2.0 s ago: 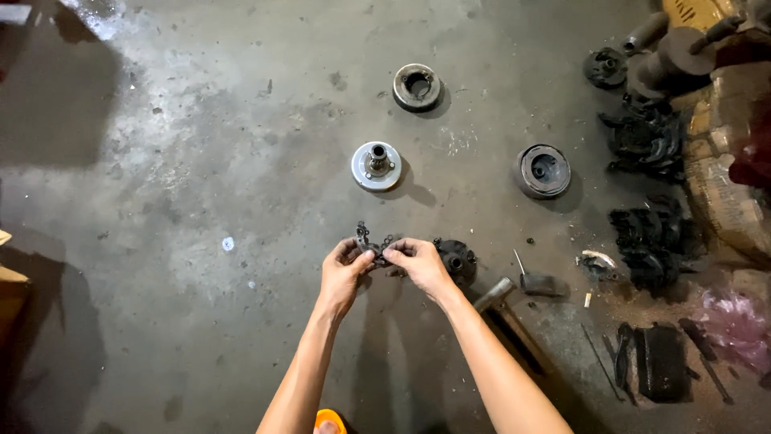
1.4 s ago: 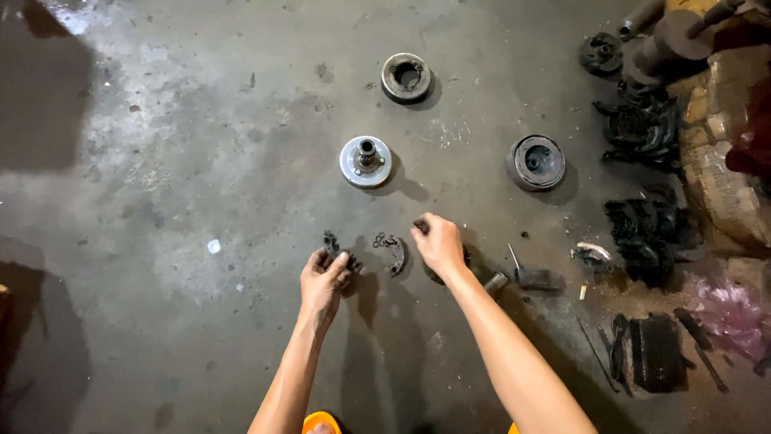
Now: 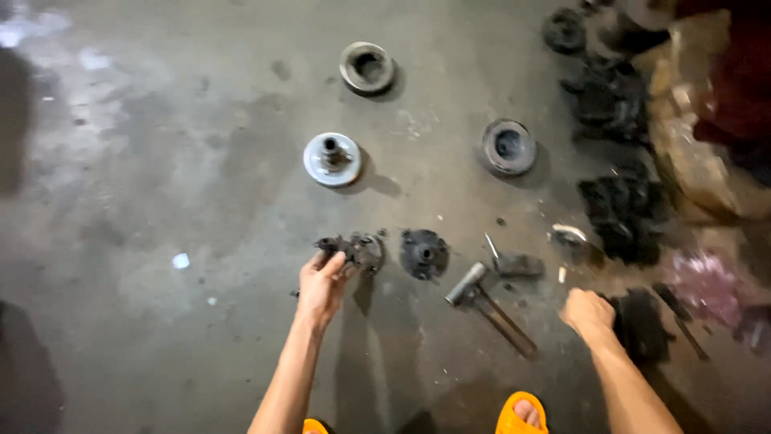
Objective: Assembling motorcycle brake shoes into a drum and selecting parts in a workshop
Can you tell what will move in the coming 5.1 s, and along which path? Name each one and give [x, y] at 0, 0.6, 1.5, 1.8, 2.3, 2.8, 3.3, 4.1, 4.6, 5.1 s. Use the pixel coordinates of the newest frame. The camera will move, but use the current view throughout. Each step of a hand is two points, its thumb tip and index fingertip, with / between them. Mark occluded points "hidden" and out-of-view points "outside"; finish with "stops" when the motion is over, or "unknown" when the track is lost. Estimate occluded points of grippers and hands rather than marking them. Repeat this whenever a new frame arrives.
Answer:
worn dark curved brake shoe: [329, 247] [302, 254] [305, 287] [297, 239] [285, 236] stops
worn dark curved brake shoe: [351, 253] [328, 259] [334, 284] [298, 272] [298, 272] [314, 266] [312, 256] [275, 265] [299, 240] [304, 241]
thin metal hook rod: hidden [363, 252] [403, 269] [425, 247] [448, 224] [403, 236] [341, 253] hidden hidden hidden
left hand: [343, 252]/[336, 244] [325, 258]/[323, 242] [337, 297]/[339, 276] [319, 252]/[311, 241] [324, 303]/[327, 286] [328, 268]/[321, 265] [321, 257]/[322, 247] [300, 263]/[289, 255] [302, 237]/[294, 237] [340, 277]/[329, 263]
right hand: [573, 309]/[575, 311] [377, 257]/[369, 249] [327, 306]/[351, 295] [359, 256]/[375, 251] [407, 220]/[411, 224] [379, 242]/[379, 237] [344, 258]/[345, 256] [397, 221]/[411, 222] [410, 222]/[412, 227] [366, 244]/[381, 257]

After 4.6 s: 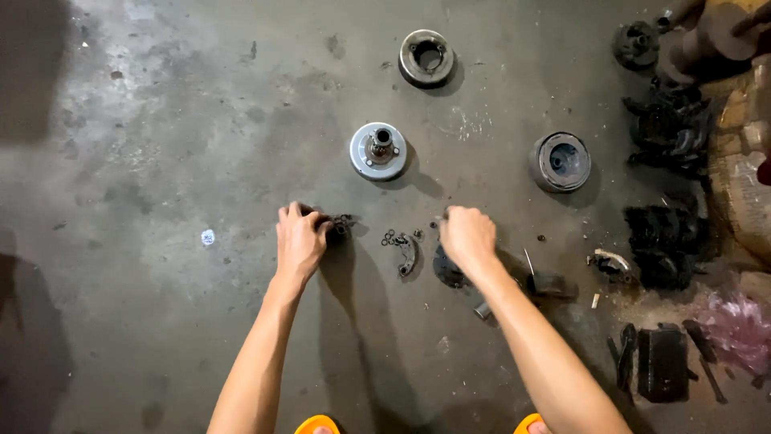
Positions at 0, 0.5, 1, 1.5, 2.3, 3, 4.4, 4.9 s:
worn dark curved brake shoe: [408, 252] [405, 259] [410, 259] [411, 250] [409, 230] [370, 240] [340, 238] [341, 237]
worn dark curved brake shoe: [333, 231] [340, 234] [354, 198] [326, 135] [346, 188] hidden hidden hidden
thin metal hook rod: hidden hidden hidden hidden hidden hidden [462, 225] [491, 219]
left hand: [333, 227]/[324, 226] [373, 276]/[363, 260] [346, 234]/[354, 233] [313, 200]/[316, 195] [336, 207]/[338, 181] [366, 234]/[363, 225] [352, 252]/[335, 233] [339, 248]/[331, 225]
right hand: [449, 227]/[449, 232] [404, 245]/[415, 259] [392, 252]/[401, 256] [407, 262]/[402, 253] [395, 234]/[391, 235] [383, 262]/[374, 241] [433, 232]/[434, 224] [461, 214]/[466, 196]

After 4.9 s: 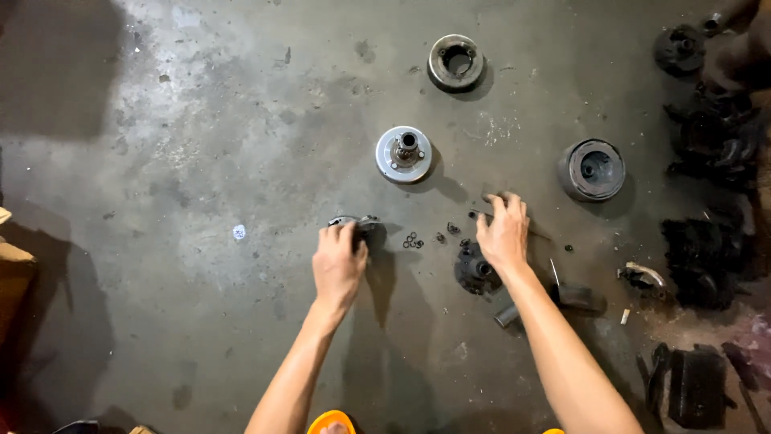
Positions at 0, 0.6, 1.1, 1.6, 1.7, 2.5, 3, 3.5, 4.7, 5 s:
worn dark curved brake shoe: [359, 235] [362, 226] [348, 257] [349, 256] [351, 249] hidden hidden [709, 187] hidden hidden
worn dark curved brake shoe: [347, 221] [347, 221] [347, 221] [347, 221] [347, 221] [331, 221] [523, 204] [736, 185] hidden hidden
left hand: [357, 246]/[350, 223] [357, 234]/[349, 219] [353, 263]/[338, 255] [339, 268]/[335, 247] [339, 260]/[337, 240] [307, 259]/[295, 230] [363, 270]/[357, 249] [374, 314]/[367, 290] [458, 307]/[455, 278] [438, 328]/[437, 309]
right hand: [481, 218]/[487, 199] [465, 223]/[466, 209] [448, 238]/[449, 226] [421, 255]/[420, 244] [414, 254]/[412, 244] [347, 229]/[342, 217] [471, 226]/[466, 225] [720, 203]/[707, 176] [589, 255]/[577, 230] [520, 376]/[508, 353]

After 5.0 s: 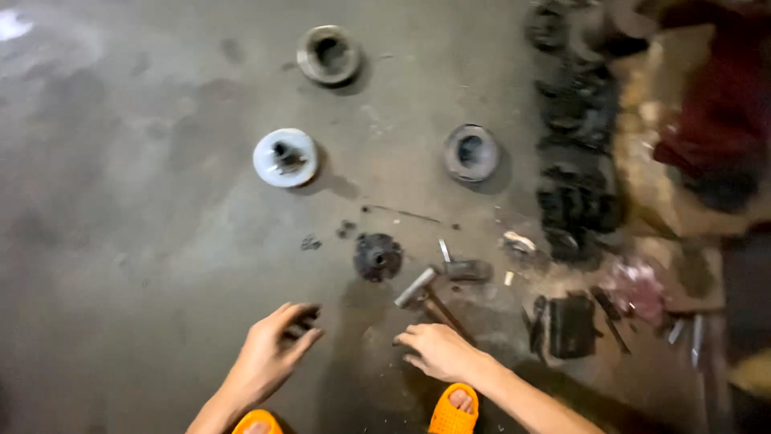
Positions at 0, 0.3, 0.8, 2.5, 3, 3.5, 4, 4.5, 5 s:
left hand: [317, 335]/[319, 315] [300, 313]/[297, 303] [301, 321]/[295, 310] unknown
right hand: [415, 356]/[404, 337] [503, 273]/[511, 283] [528, 245]/[539, 230] unknown

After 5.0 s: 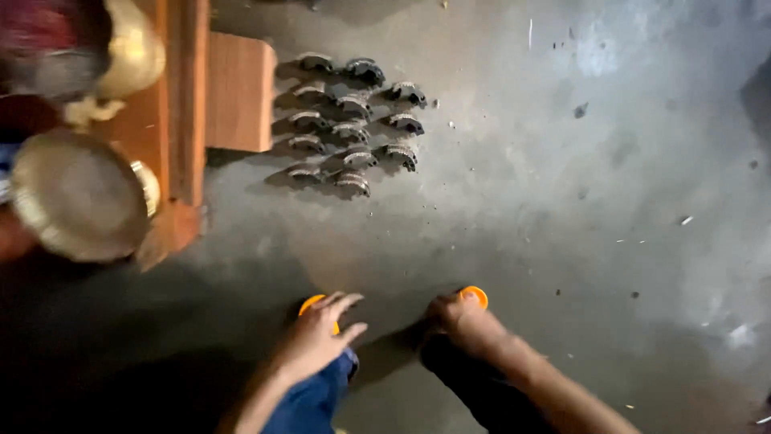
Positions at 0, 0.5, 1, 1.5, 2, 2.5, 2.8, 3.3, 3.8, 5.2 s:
stack of relined brake shoes: [313, 92] [313, 92] [313, 92] [313, 92] [313, 92] [313, 92] [313, 92] [313, 92] [313, 92] [281, 85]
left hand: [361, 326]/[359, 299] [361, 268]/[365, 251] [368, 282]/[373, 282] [355, 283]/[358, 272] [350, 278]/[352, 269] [354, 279]/[361, 270] [354, 262]/[356, 254] [370, 260]/[370, 254] [368, 266]/[368, 253] unknown
right hand: [445, 323]/[439, 308] [467, 100]/[467, 91] [395, 144]/[397, 132] [376, 198]/[387, 203] [350, 196]/[352, 197] [398, 104]/[402, 113] [414, 79]/[420, 88] [321, 87]/[310, 67] [300, 77]/[295, 58] [288, 91]/[281, 82]

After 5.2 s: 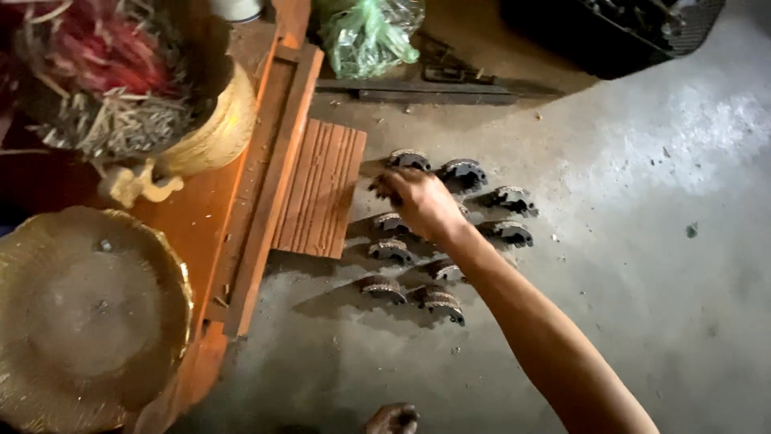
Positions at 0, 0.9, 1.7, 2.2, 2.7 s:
stack of relined brake shoes: [388, 188] [430, 377] hidden hidden hidden
right hand: [391, 196]/[386, 185] outside unknown

